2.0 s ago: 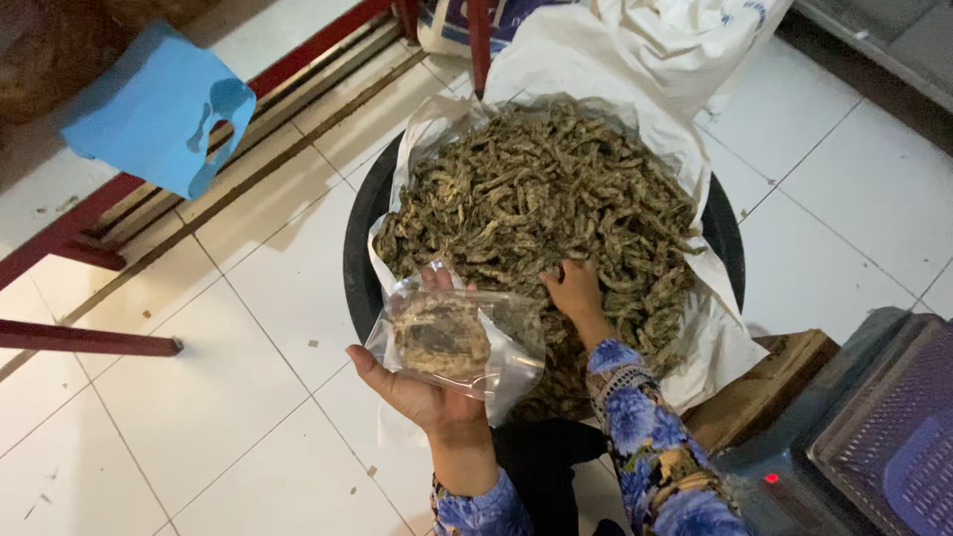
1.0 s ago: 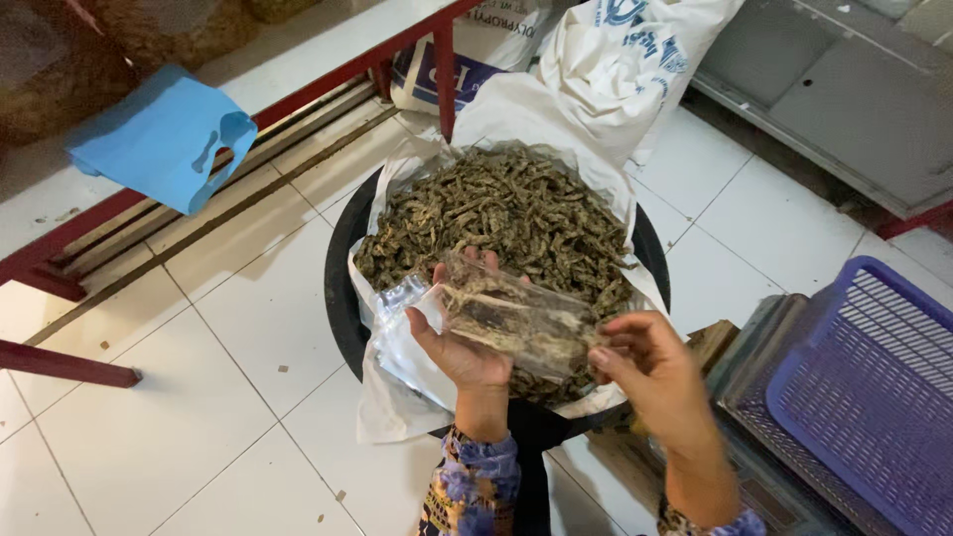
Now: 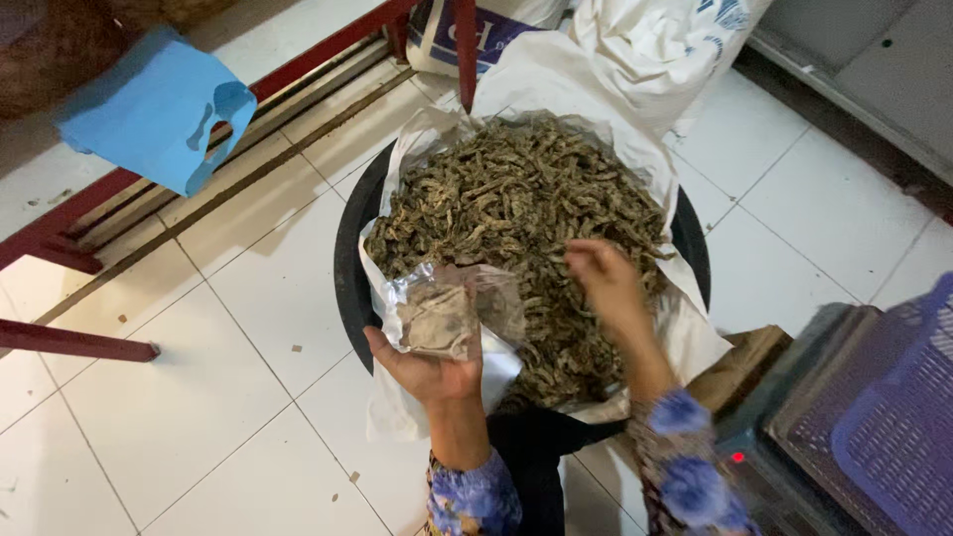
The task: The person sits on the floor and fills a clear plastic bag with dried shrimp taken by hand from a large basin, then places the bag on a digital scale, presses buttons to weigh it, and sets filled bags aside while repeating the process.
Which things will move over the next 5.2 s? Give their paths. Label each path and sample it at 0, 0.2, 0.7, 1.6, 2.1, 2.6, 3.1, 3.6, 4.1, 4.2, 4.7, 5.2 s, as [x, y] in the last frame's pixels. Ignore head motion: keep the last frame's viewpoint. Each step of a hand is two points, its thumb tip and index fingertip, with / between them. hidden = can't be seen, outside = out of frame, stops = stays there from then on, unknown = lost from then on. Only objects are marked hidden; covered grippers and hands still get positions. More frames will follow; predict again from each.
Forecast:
clear plastic bag of dried shrimp: [454, 316] [452, 319] [452, 318] [567, 330] [576, 328] [588, 332] [590, 335] [586, 328] [479, 284] [473, 283] [484, 286] [584, 310]
dried shrimp piece: hidden hidden [522, 298] [694, 368] [682, 360] [684, 373] hidden hidden hidden hidden hidden hidden
dried shrimp piece: hidden hidden hidden hidden hidden hidden hidden hidden hidden hidden [550, 304] [650, 334]
left hand: [367, 329]/[414, 272] [368, 324]/[417, 270] [369, 322]/[421, 268] [454, 322]/[490, 277] [472, 312]/[502, 266] [506, 311]/[522, 253] [543, 294]/[555, 284] [539, 294]/[551, 287] [420, 297]/[438, 281] [415, 300]/[433, 284] [429, 291]/[447, 276] [529, 295]/[532, 285]
right hand: [576, 258]/[574, 242] [514, 271]/[533, 245] [537, 297]/[548, 290] [719, 416]/[749, 434] [710, 405]/[736, 411] [710, 409]/[734, 416] [654, 395]/[659, 373] [654, 362]/[640, 341] [582, 306]/[579, 296] [551, 308]/[549, 295] [561, 312]/[569, 305] [687, 359]/[686, 339]

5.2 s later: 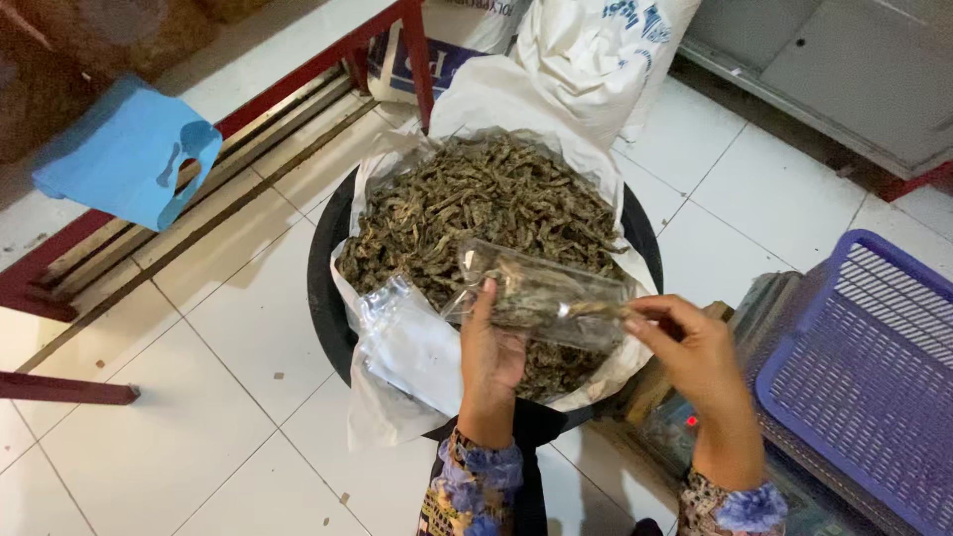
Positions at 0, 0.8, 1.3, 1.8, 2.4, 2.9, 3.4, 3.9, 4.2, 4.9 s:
clear plastic bag of dried shrimp: [539, 295] [531, 306] [509, 301] [445, 301] [445, 300] [506, 294] [562, 303] stops
dried shrimp piece: hidden hidden hidden hidden [503, 298] [623, 325] [627, 322] [613, 339] [603, 326] [633, 318]
left hand: [487, 285]/[491, 278] [497, 282]/[513, 278] [466, 280]/[483, 275] [400, 294]/[415, 278] [399, 296]/[413, 278] [472, 291]/[480, 278] [528, 296]/[531, 279] [531, 291]/[550, 285] [534, 291]/[539, 285] [525, 294]/[543, 285]
right hand: [632, 328]/[630, 310] [573, 369]/[555, 351] [570, 331]/[567, 315] [506, 302]/[508, 296] [521, 304]/[527, 303] [662, 367]/[669, 352] [653, 361]/[652, 339] [651, 366]/[642, 344] [659, 360]/[652, 345] [656, 360]/[669, 347]

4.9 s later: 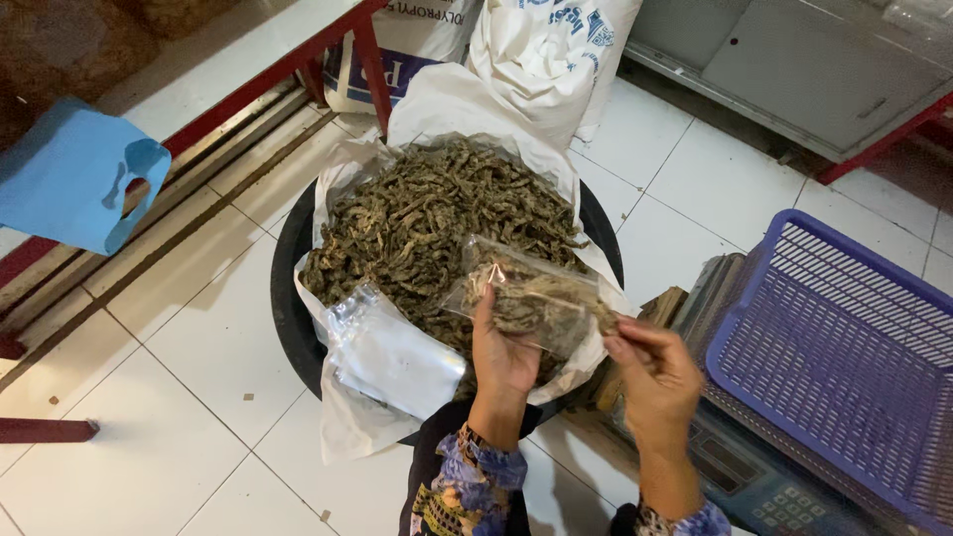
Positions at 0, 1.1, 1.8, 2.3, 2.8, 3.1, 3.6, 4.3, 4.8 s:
clear plastic bag of dried shrimp: [530, 299] [650, 401] [855, 396] [835, 433] stops
left hand: [486, 289]/[503, 279] [633, 359]/[672, 364] [855, 357]/[844, 377] [812, 352]/[786, 339] [504, 366]/[505, 356] [393, 405]/[392, 399] [448, 413]/[448, 404] [563, 451]/[561, 444] [557, 450]/[556, 443]
right hand: [610, 341]/[621, 328] outside/[730, 529] outside [905, 527]/[928, 504] outside outside outside [869, 487]/[867, 469] outside/[911, 534]

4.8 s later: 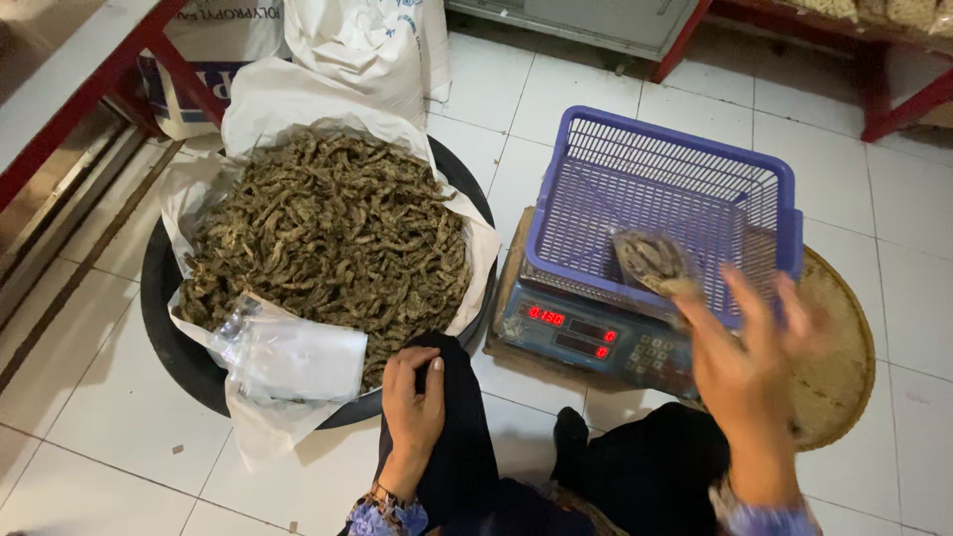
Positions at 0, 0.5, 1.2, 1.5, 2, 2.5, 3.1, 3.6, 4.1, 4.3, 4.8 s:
dried shrimp piece: [677, 289] [465, 326] hidden hidden hidden hidden hidden hidden hidden hidden hidden
dried shrimp piece: hidden hidden hidden hidden hidden hidden hidden [464, 341] [678, 311] [656, 284] hidden
left hand: [437, 360]/[433, 354] [428, 377]/[424, 370] [418, 383]/[413, 376] [411, 387]/[408, 380] [415, 381]/[409, 375] [412, 382]/[406, 376] [407, 382]/[400, 375] [408, 379]/[404, 373] [410, 375]/[407, 371] [408, 377]/[404, 371] [400, 378]/[396, 372]
right hand: [706, 330]/[686, 312] [488, 337]/[480, 316] [443, 309]/[438, 296] [430, 307]/[430, 302] [423, 293]/[428, 294] [440, 256]/[443, 254] [404, 312]/[414, 303] [487, 359]/[483, 343] [685, 337]/[693, 315] [661, 307]/[672, 281] [671, 373]/[681, 367]

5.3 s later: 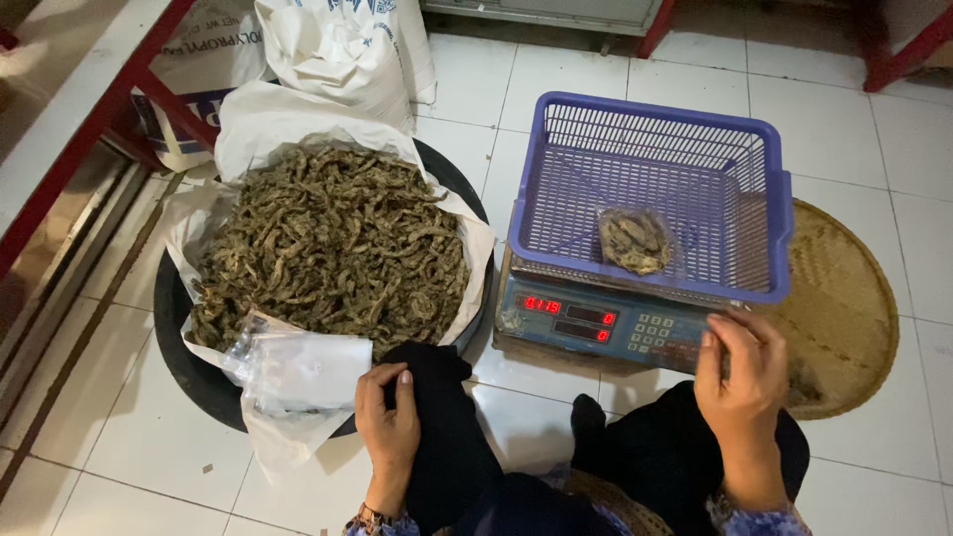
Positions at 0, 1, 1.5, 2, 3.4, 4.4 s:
clear plastic bag of dried shrimp: [636, 240] [647, 227] outside [800, 339] hidden hidden
right hand: [709, 332]/[713, 321] [695, 233]/[702, 228] outside [833, 333]/[827, 328] unknown

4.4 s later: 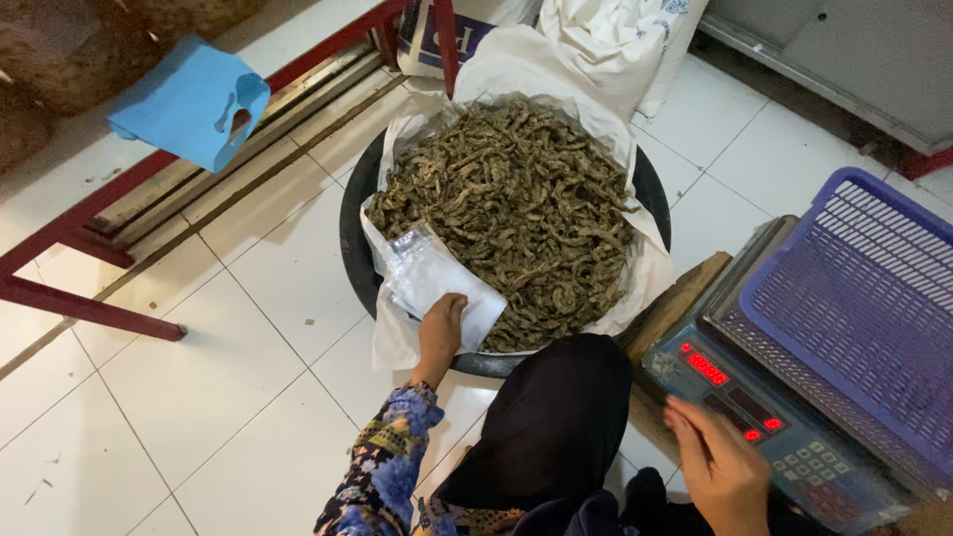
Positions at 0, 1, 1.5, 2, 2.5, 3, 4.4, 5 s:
empty clear plastic bag: [444, 286] [448, 285] [452, 288] [464, 287] [532, 282] [460, 304] [516, 390] [505, 355]
left hand: [463, 299]/[462, 297] [508, 321]/[492, 327] [512, 316]/[510, 316] [500, 314]/[498, 307] [542, 345]/[535, 342] [475, 340]/[457, 300] [465, 338]/[483, 299] [471, 303]/[469, 304]
right hand: [677, 414]/[676, 395] [505, 301]/[508, 294] [520, 301]/[523, 293] [513, 332]/[509, 313] [546, 320]/[547, 281] [525, 343]/[513, 302] [503, 381]/[478, 342] [498, 350]/[482, 324]

